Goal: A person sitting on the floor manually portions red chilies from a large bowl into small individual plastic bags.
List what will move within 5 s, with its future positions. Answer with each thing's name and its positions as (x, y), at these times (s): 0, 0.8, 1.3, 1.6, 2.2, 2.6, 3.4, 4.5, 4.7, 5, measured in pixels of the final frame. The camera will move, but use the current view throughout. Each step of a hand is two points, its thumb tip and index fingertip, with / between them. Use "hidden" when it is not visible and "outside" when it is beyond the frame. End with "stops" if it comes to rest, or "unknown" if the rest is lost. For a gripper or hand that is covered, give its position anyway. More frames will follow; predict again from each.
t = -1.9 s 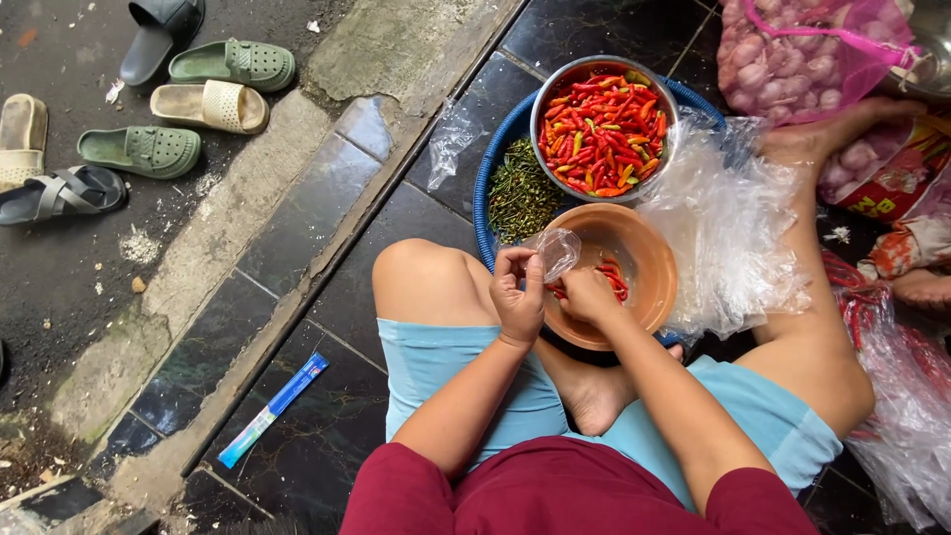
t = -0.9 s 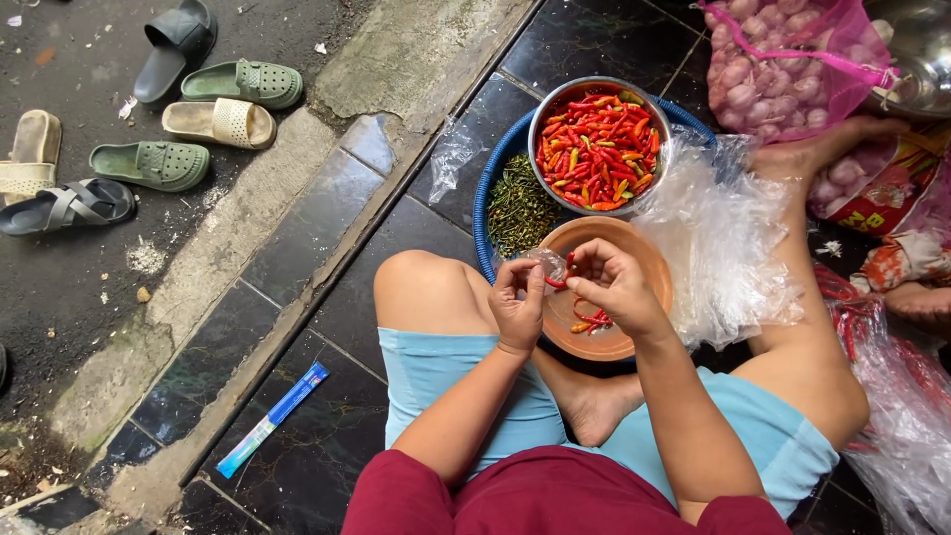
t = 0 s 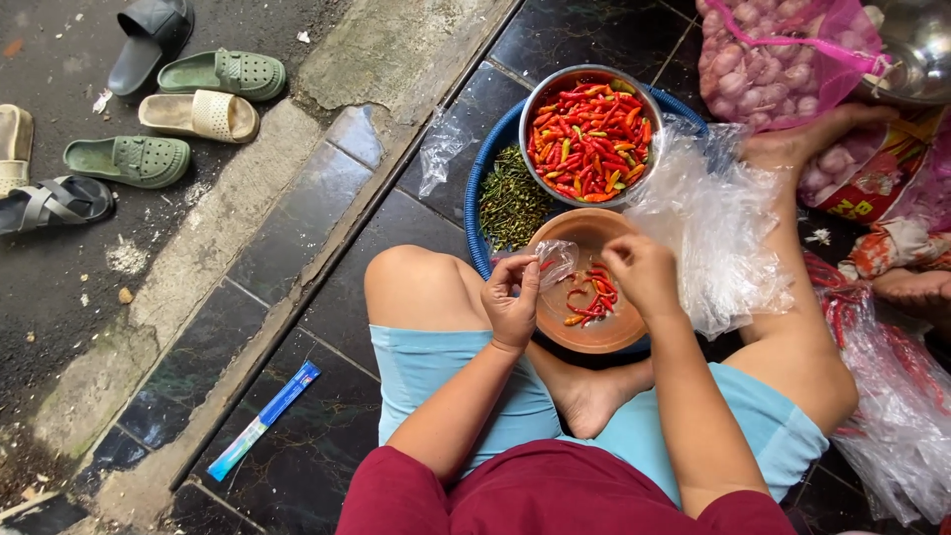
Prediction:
small clear plastic bag: (553, 263) (554, 260) (556, 261) (557, 262) (555, 261) (555, 261) (555, 262) (528, 256) stops
bunch of red chilies: (597, 294) (597, 294) (597, 294) (597, 294) (597, 294) (597, 294) (593, 288) (539, 268) (545, 273) (551, 280)
right hand: (602, 256)/(605, 251) (613, 228)/(624, 203) (601, 305)/(605, 295) (600, 304)/(603, 291) (633, 226)/(637, 209) (599, 292)/(603, 263) (592, 289)/(598, 278) (543, 267)/(538, 255) (538, 269)/(540, 261) (541, 286)/(535, 265)

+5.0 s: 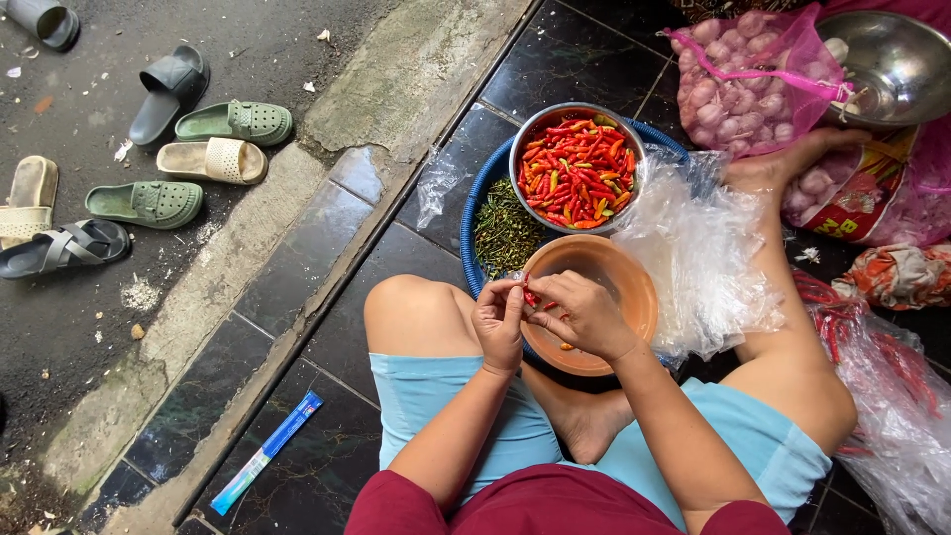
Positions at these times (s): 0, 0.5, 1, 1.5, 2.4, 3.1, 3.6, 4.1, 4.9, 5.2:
small clear plastic bag: (522, 284) (536, 285) (539, 289) (540, 290) (533, 262) (527, 255) (529, 258) (536, 263) (529, 275) (529, 276)
bunch of red chilies: (532, 299) (541, 296) (542, 302) (554, 290) hidden hidden hidden hidden hidden hidden
orange and red chilies: hidden hidden hidden hidden (582, 322) (577, 332) (575, 322) (598, 298) (537, 269) (542, 276)
left hand: (518, 286)/(519, 282) (526, 285)/(528, 280) (535, 290)/(537, 285) (530, 289)/(533, 285) (519, 245)/(524, 241) (511, 250)/(516, 248) (514, 254)/(519, 252) (512, 262)/(516, 258) (521, 269)/(525, 263) (517, 269)/(520, 262)
right hand: (532, 308)/(525, 288) (548, 309)/(542, 287) (554, 306)/(546, 298) (562, 307)/(551, 299) (591, 283)/(588, 275) (580, 334)/(586, 323) (579, 341)/(583, 319) (595, 311)/(597, 298) (530, 275)/(533, 263) (541, 273)/(537, 255)

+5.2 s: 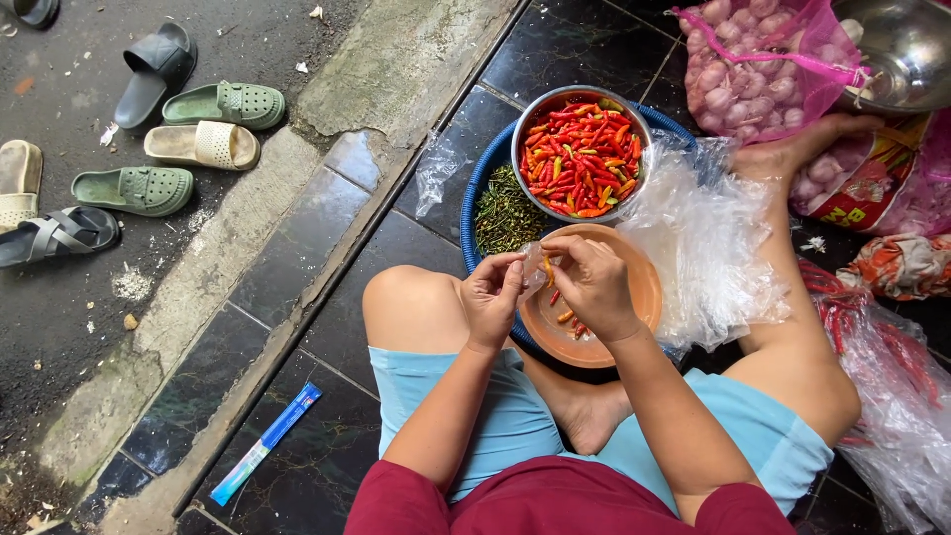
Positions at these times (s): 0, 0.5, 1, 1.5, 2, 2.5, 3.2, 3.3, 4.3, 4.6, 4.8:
small orange chili: (565, 317) (565, 317) (566, 315) (571, 306) (541, 268) hidden hidden hidden hidden hidden hidden
red chilies: hidden hidden hidden (566, 323) (566, 323) (566, 323) (567, 334) (563, 333) (558, 272) (557, 268) (553, 262)
left hand: (520, 261)/(522, 254) (501, 254)/(505, 246) (506, 253)/(508, 247) (508, 254)/(510, 247) (512, 257)/(514, 251) (511, 258)/(515, 252) (512, 254)/(515, 248) (512, 255)/(515, 249) (540, 266)/(540, 259) (545, 268)/(547, 261) (547, 268)/(548, 261)
right hand: (545, 265)/(540, 248) (585, 292)/(566, 271) (572, 323)/(571, 307) (573, 304)/(571, 296) (536, 278)/(538, 262) (564, 243)/(560, 237) (573, 342)/(576, 332) (569, 343)/(572, 337) (569, 282)/(574, 276) (551, 275)/(549, 257) (548, 265)/(543, 250)

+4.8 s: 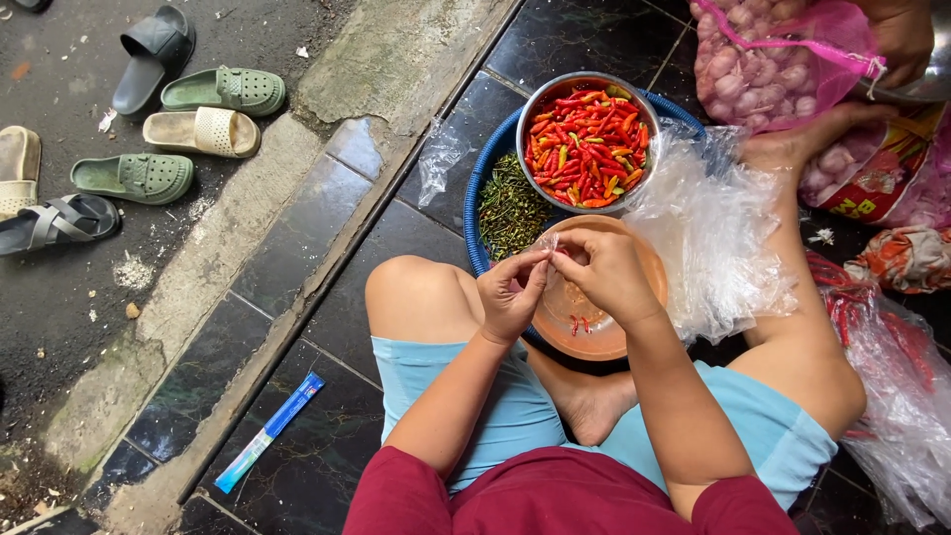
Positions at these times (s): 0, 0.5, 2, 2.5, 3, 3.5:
small clear plastic bag: (547, 250) (549, 250) (592, 364) outside (837, 496) outside
left hand: (553, 259)/(554, 252) (535, 250)/(536, 243) (597, 375)/(606, 368) (696, 439)/(701, 430) (660, 434)/(663, 422) (618, 426)/(610, 393)
right hand: (553, 256)/(548, 241) (576, 314)/(594, 310) (634, 401)/(614, 353) outside (845, 489)/(841, 480) outside

